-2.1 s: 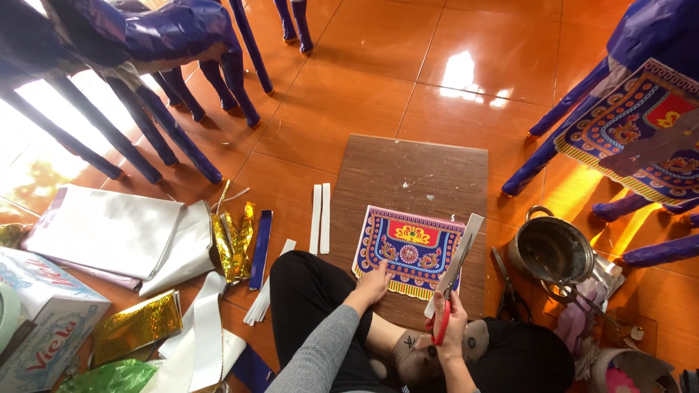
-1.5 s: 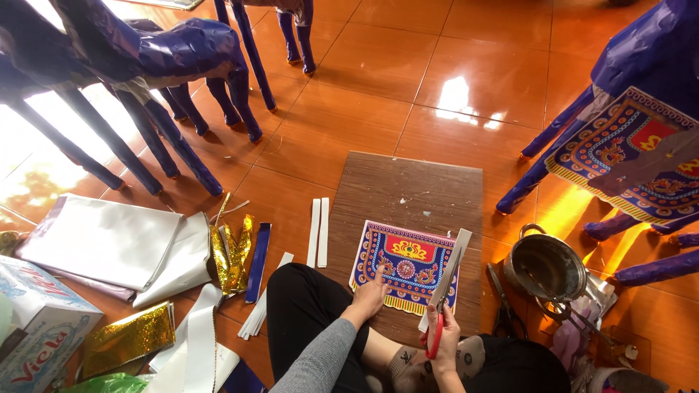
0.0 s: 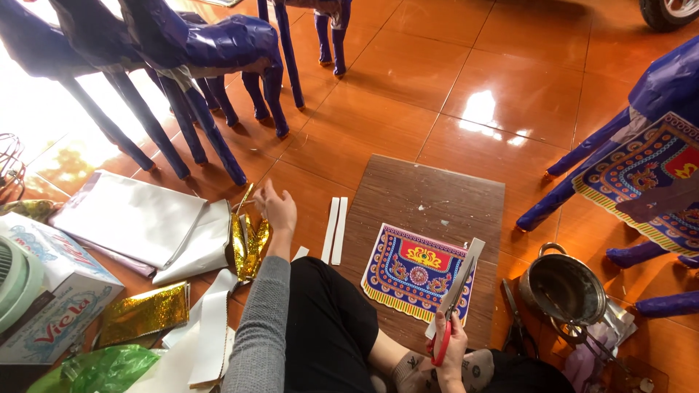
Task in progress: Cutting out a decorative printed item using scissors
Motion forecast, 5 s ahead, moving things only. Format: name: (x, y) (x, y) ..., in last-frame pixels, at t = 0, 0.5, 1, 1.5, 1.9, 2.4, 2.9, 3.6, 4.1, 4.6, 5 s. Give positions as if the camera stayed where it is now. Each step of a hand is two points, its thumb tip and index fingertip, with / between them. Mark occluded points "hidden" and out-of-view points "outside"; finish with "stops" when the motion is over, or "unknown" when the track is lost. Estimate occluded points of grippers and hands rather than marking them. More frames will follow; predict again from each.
left hand: (285, 193)/(271, 180) (291, 192)/(278, 175) (354, 253)/(350, 241) (371, 260)/(365, 231) (371, 258)/(352, 233) stops

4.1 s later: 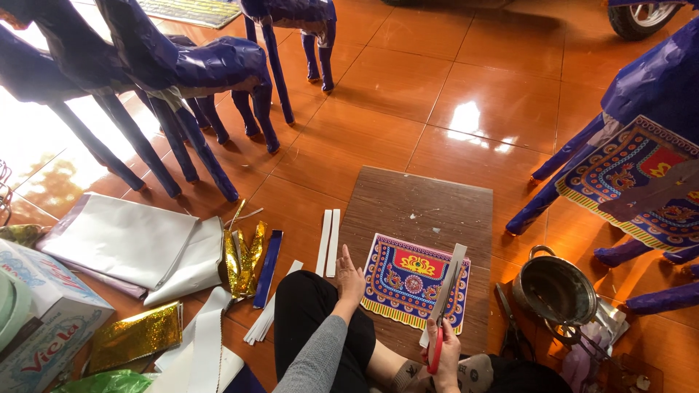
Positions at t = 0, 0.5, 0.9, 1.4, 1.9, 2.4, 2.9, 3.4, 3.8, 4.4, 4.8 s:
left hand: (358, 267)/(343, 243) (358, 268)/(343, 243) (358, 269)/(344, 244) (304, 210)/(281, 190) (243, 199)/(213, 176) (324, 269)/(327, 256) (384, 321)/(381, 311) (387, 318)/(380, 314) (385, 317)/(380, 314) (385, 316)/(388, 299) (384, 319)/(379, 314)

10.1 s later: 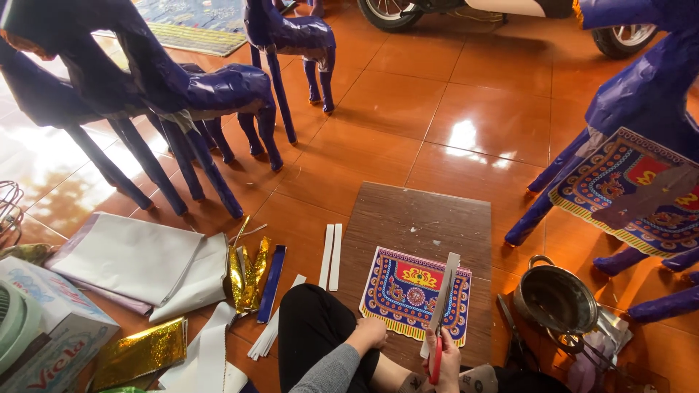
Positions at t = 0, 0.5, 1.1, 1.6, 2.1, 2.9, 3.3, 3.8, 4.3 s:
red-handled scissors: (439, 336) (440, 337) (437, 335) (426, 334) stops
long folded white paper strip: (442, 300) (442, 302) (440, 299) (427, 299) stops
right hand: (428, 328)/(427, 327) (428, 329)/(426, 339) (426, 328)/(423, 334) (415, 327)/(414, 329) (412, 327)/(413, 327) (414, 328)/(413, 329) (414, 327)/(413, 331) (414, 326)/(414, 326) (413, 325)/(416, 325)

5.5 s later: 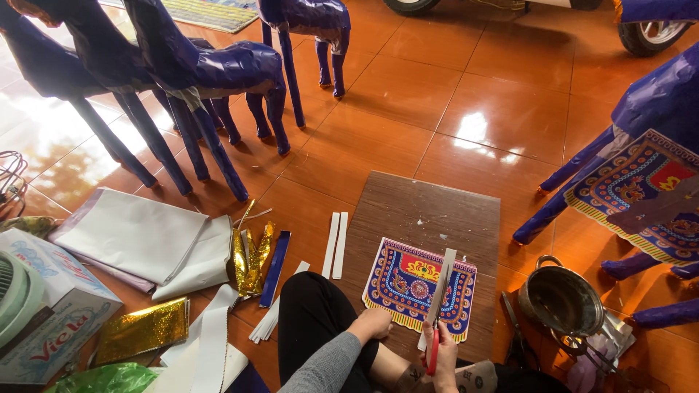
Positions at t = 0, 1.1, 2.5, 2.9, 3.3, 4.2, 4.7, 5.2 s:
red-handled scissors: (436, 329) (436, 328) (437, 327) (437, 327) (437, 325) (435, 325) (425, 332) (412, 338)
long folded white paper strip: (439, 296) (438, 294) (439, 295) (439, 294) (440, 294) (435, 292) (423, 294) (402, 295)
left hand: (393, 327)/(385, 325) (394, 325)/(384, 326) (394, 325)/(387, 322) (394, 325)/(387, 324) (396, 327)/(385, 328) (405, 342)/(393, 336) (403, 289)/(400, 299) (397, 260)/(399, 262)
right hand: (424, 320)/(423, 322) (424, 320)/(426, 317) (425, 319)/(426, 317) (425, 320)/(428, 316) (426, 319)/(428, 317) (423, 318)/(422, 320) (412, 330)/(413, 330) (399, 336)/(404, 343)

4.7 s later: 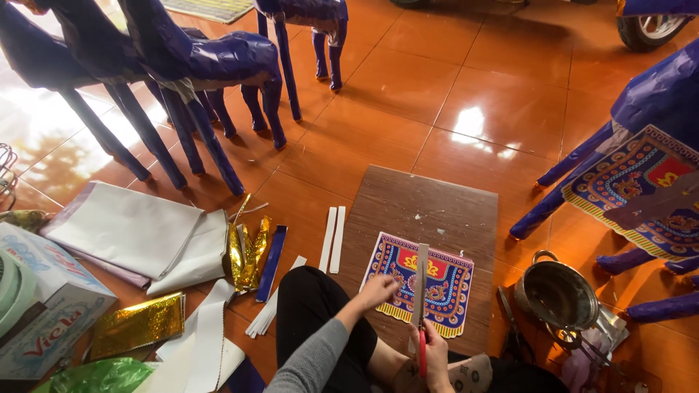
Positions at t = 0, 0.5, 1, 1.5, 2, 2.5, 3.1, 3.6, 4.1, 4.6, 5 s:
red-handled scissors: (422, 327) (408, 333) (409, 336) (407, 336) (412, 336) (412, 338) (414, 338) (432, 331) (412, 329) (406, 332) (405, 333)
long folded white paper strip: (419, 289) (399, 290) (400, 289) (400, 290) (407, 297) (407, 300) (407, 302) (423, 281) (409, 270) (390, 242) (400, 258)
left hand: (400, 284)/(396, 294) (394, 256)/(397, 258) (397, 266)/(395, 266) (402, 265)/(399, 265) (409, 277)/(407, 278) (411, 278)/(409, 278) (409, 268)/(406, 269) (418, 300)/(413, 306) (399, 251)/(402, 268) (399, 234)/(406, 247) (393, 246)/(411, 260)
right hand: (409, 325)/(410, 325) (395, 332)/(401, 338) (396, 335)/(400, 329) (391, 337)/(397, 327) (395, 333)/(400, 322) (398, 334)/(402, 326) (397, 336)/(403, 327) (420, 326)/(418, 323) (403, 334)/(395, 326) (396, 335)/(392, 327) (391, 335)/(391, 323)

